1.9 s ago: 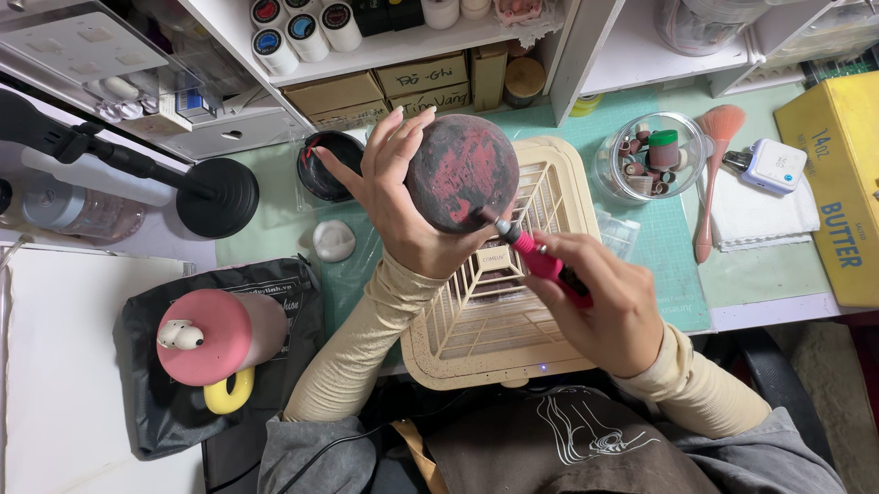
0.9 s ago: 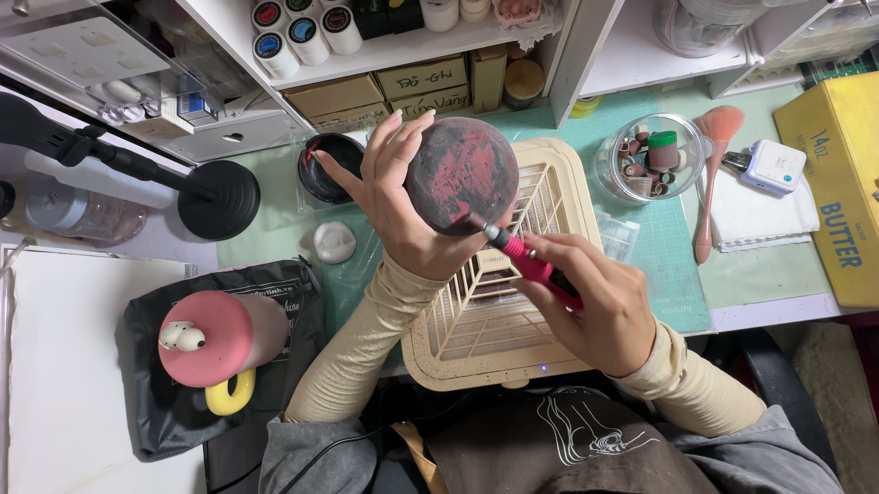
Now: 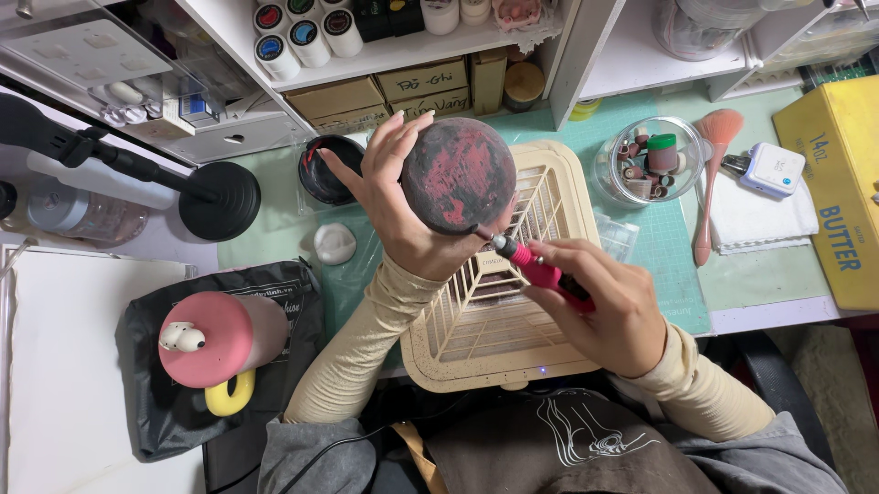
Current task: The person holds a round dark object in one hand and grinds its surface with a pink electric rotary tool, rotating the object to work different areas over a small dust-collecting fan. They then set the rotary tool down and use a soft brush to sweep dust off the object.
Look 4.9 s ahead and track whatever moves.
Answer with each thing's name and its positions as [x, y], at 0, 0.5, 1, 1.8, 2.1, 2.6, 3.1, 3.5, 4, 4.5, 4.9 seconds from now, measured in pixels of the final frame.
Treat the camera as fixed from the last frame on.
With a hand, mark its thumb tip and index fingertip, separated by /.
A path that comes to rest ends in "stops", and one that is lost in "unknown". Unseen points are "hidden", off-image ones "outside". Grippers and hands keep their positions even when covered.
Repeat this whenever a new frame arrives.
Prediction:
round dark bowl with red patches: [459, 176] [479, 189] [505, 199] [513, 202] [514, 200] [509, 200] [509, 200] [508, 197] [487, 208] stops
pink electric rotary tool: [544, 276] [577, 263] [602, 222] [590, 219] [579, 229] [578, 229] [585, 236] [641, 207] [626, 186] [607, 196] [615, 206]
left hand: [512, 218]/[412, 136] [523, 243]/[448, 138] [539, 239]/[496, 157] [542, 228]/[504, 162] [543, 234]/[502, 157] [540, 226]/[494, 152] [544, 252]/[499, 144] [515, 271]/[504, 137] [472, 250]/[504, 145] [465, 257]/[510, 156] [470, 255]/[501, 134]
right hand: [537, 283]/[547, 244] [567, 284]/[567, 240] [585, 239]/[595, 194] [571, 234]/[576, 194] [565, 246]/[568, 202] [563, 239]/[575, 196] [575, 240]/[581, 201] [646, 218]/[639, 181] [621, 204]/[611, 170] [608, 215]/[598, 178] [616, 225]/[606, 188]

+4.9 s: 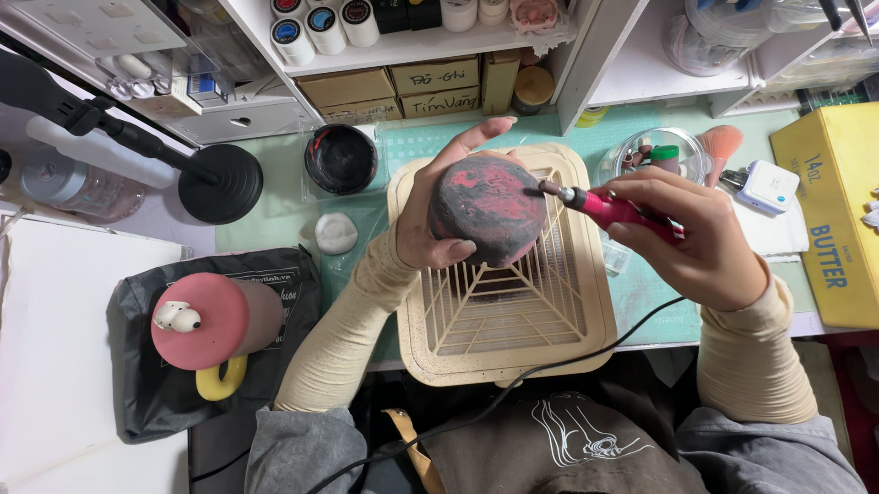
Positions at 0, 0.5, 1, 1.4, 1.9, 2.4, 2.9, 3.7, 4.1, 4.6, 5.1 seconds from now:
round dark bowl with red patches: [488, 209] [490, 199] [497, 188] [509, 191] [498, 190] [497, 198] [494, 202] [489, 211] stops
pink electric rotary tool: [615, 213] [618, 229] [606, 247] [635, 214] [593, 192] [583, 205] [575, 230] [568, 243] [572, 232] [572, 231] [567, 237]
left hand: [472, 251]/[508, 135] [489, 247]/[494, 114] [510, 244]/[494, 125] [530, 255]/[498, 135] [507, 230]/[501, 134] [491, 222]/[512, 143] [469, 210]/[510, 151] [451, 201]/[517, 173] [453, 200]/[518, 179] [458, 197]/[520, 183] [451, 199]/[520, 180]
right hand: [615, 232]/[607, 194] [611, 248]/[609, 207] [599, 257]/[602, 220] [617, 231]/[623, 189] [588, 206]/[589, 168] [574, 218]/[574, 179] [560, 245]/[560, 204] [561, 262]/[554, 218] [563, 253]/[557, 210] [564, 253]/[557, 212] [559, 258]/[554, 218]

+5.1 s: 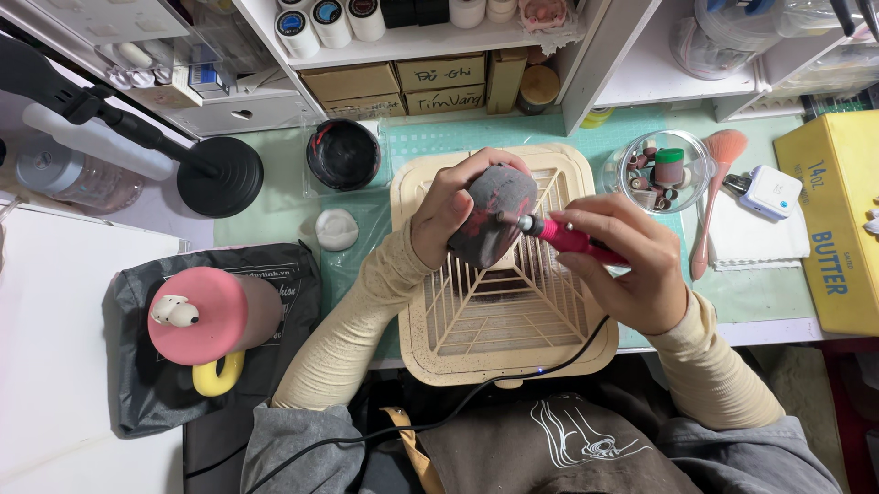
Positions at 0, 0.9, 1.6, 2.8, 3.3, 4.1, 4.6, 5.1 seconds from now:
round dark bowl with red patches: [492, 214] [504, 212] [505, 217] [505, 224] stops
pink electric rotary tool: [570, 239] [602, 255] [607, 256] [608, 252] [603, 266] [589, 273] [600, 265] [606, 257]
left hand: [455, 198]/[523, 180] [510, 253]/[525, 158] [515, 281]/[532, 164] [514, 289]/[534, 170] [516, 293]/[534, 175] [517, 297]/[538, 177] stops
right hand: [561, 259]/[558, 219] [591, 271]/[586, 231] [595, 268]/[593, 228] [597, 267]/[598, 229] [597, 275]/[594, 238] [592, 284]/[582, 243] [594, 282]/[587, 238] [596, 277]/[589, 233]

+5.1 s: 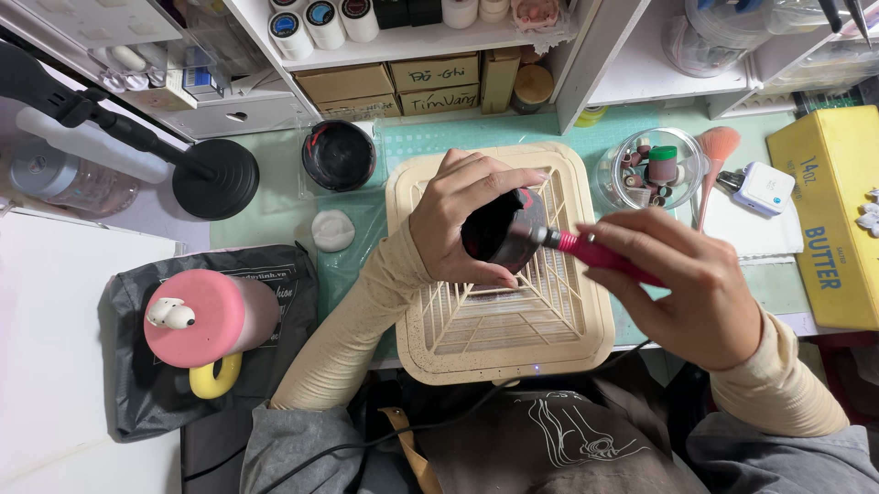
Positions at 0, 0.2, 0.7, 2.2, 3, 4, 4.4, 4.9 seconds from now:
round dark bowl with red patches: [503, 229] [502, 229] [499, 226] [496, 230] [426, 152] [405, 146] [409, 180] [409, 155]
pink electric rotary tool: [602, 255] [600, 247] [604, 248] [599, 279] [777, 272] [654, 281] [533, 217] [487, 211]
left hand: [517, 296]/[536, 179] [517, 298]/[536, 179] [494, 288]/[525, 168] [493, 273]/[505, 162] [385, 118]/[467, 113] [359, 115]/[446, 109] [374, 124]/[472, 146] [370, 114]/[463, 119]
right hand: [592, 275]/[585, 231] [591, 270]/[585, 224] [596, 261]/[603, 219] [599, 288]/[593, 250] [785, 313]/[756, 261] [668, 337]/[663, 264] [555, 304]/[573, 239] [695, 221]/[670, 202]

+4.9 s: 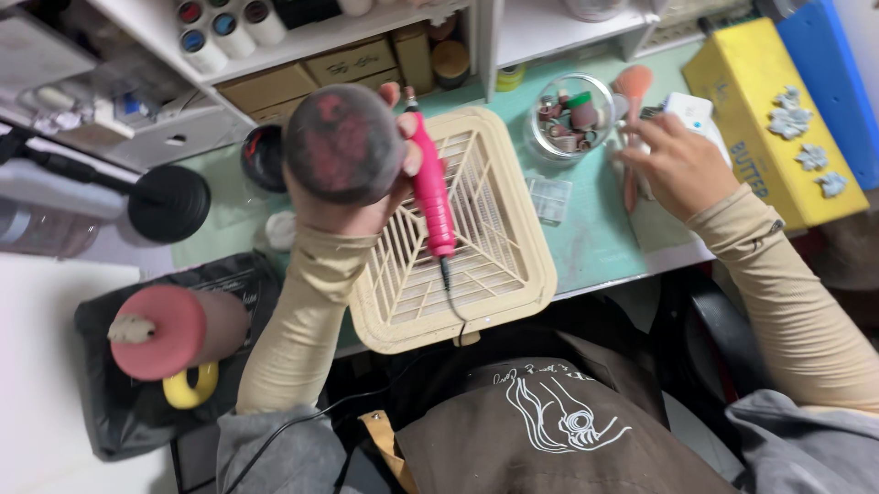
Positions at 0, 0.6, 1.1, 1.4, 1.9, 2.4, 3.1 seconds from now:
round dark bowl with red patches: [343, 144] [448, 55] [518, 67] [535, 76] [523, 82] [517, 79] [550, 88]
pink electric rotary tool: [430, 185] [483, 119] [457, 102] [438, 90] [398, 65] [385, 66] [421, 50]
soft pink dusting brush: [632, 134] [524, 317] [518, 289] [516, 280] [559, 275] [580, 268] [511, 220]
left hand: [297, 111]/[387, 100] [365, 25]/[408, 17] [539, 70]/[515, 20] [560, 94]/[537, 5] [558, 116]/[513, 12] [556, 107]/[503, 4] [555, 103]/[524, 40]
right hand: [644, 165]/[617, 151] [670, 367]/[624, 335] [518, 305]/[524, 292] [523, 284]/[534, 280] [583, 259]/[584, 266] [603, 257]/[609, 261] [518, 233]/[531, 250]

